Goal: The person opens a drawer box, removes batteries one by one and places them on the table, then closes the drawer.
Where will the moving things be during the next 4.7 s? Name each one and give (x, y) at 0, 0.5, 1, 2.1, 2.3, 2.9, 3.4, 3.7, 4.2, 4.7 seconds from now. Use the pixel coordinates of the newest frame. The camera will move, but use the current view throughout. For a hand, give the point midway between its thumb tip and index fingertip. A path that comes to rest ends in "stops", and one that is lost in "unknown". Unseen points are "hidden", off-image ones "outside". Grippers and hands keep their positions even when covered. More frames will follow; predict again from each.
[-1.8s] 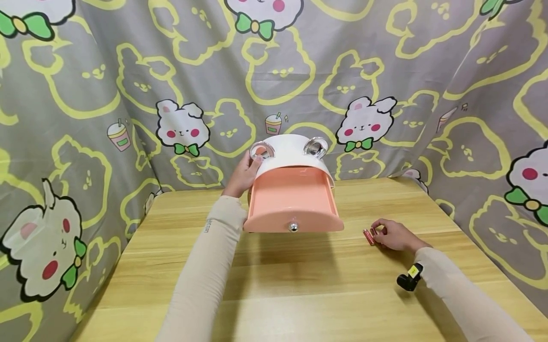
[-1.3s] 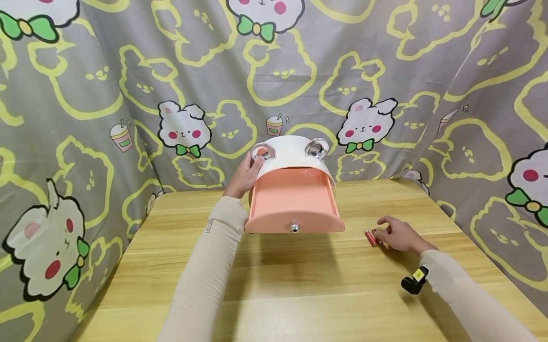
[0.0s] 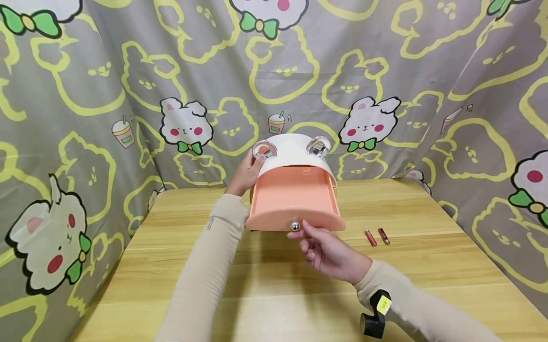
pink drawer: (295, 202) (296, 199) (298, 196) (295, 187) (294, 184) stops
left hand: (262, 149) (262, 150) (263, 150) (263, 152) (263, 152) (265, 153) (271, 160) stops
right hand: (298, 228) (299, 219) (301, 213) (294, 196) (292, 191) (292, 188) (299, 205) (296, 209) stops

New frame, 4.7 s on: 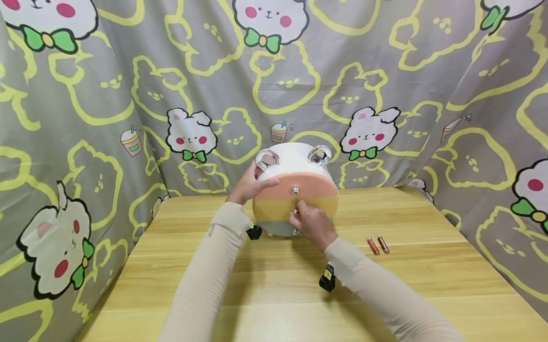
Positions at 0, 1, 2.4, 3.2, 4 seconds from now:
yellow drawer: (293, 211) (296, 215) (300, 224) (301, 228) (301, 229)
right hand: (295, 214) (297, 222) (302, 242) (304, 251) (303, 252)

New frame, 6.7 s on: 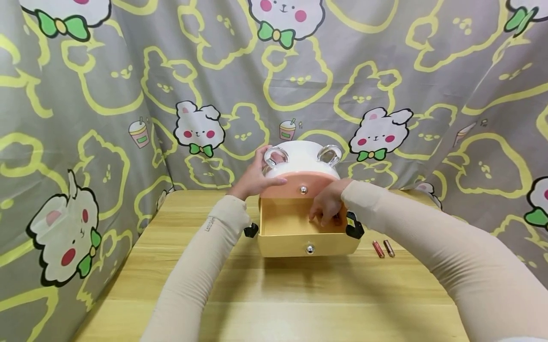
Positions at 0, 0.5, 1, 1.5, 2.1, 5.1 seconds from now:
right hand: (318, 227) (327, 228) (332, 226) (338, 225) (341, 230) unknown

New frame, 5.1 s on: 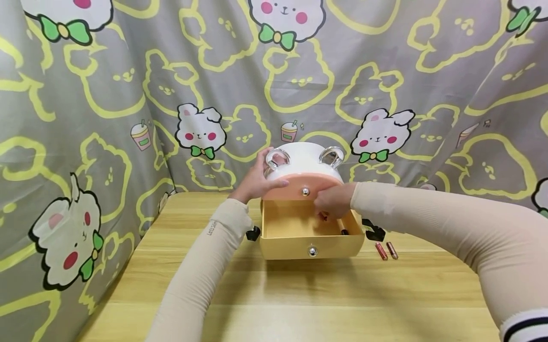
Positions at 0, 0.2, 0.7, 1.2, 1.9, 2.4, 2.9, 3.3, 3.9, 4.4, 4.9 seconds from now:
black battery: hidden (323, 212) (328, 205) (335, 202) (349, 202) (360, 203) (368, 205) (371, 209) (374, 213) (371, 219) (369, 224)

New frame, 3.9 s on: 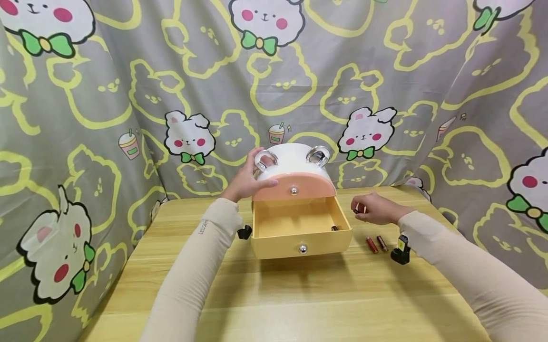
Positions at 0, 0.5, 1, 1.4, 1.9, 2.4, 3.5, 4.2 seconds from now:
black battery: (360, 208) (358, 214) (357, 219) (357, 222) (358, 228) (359, 231) (364, 233) (364, 233)
right hand: (356, 215) (356, 220) (355, 223) (357, 225) (359, 231) (360, 234) (360, 232) (348, 262)

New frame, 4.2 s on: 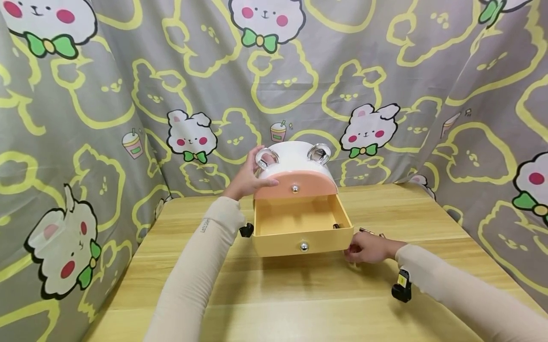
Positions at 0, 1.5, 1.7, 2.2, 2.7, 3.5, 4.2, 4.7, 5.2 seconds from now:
right hand: (349, 260) (310, 257) (307, 238) (304, 221) (311, 232) (329, 233) (333, 234) (333, 236) (332, 238)

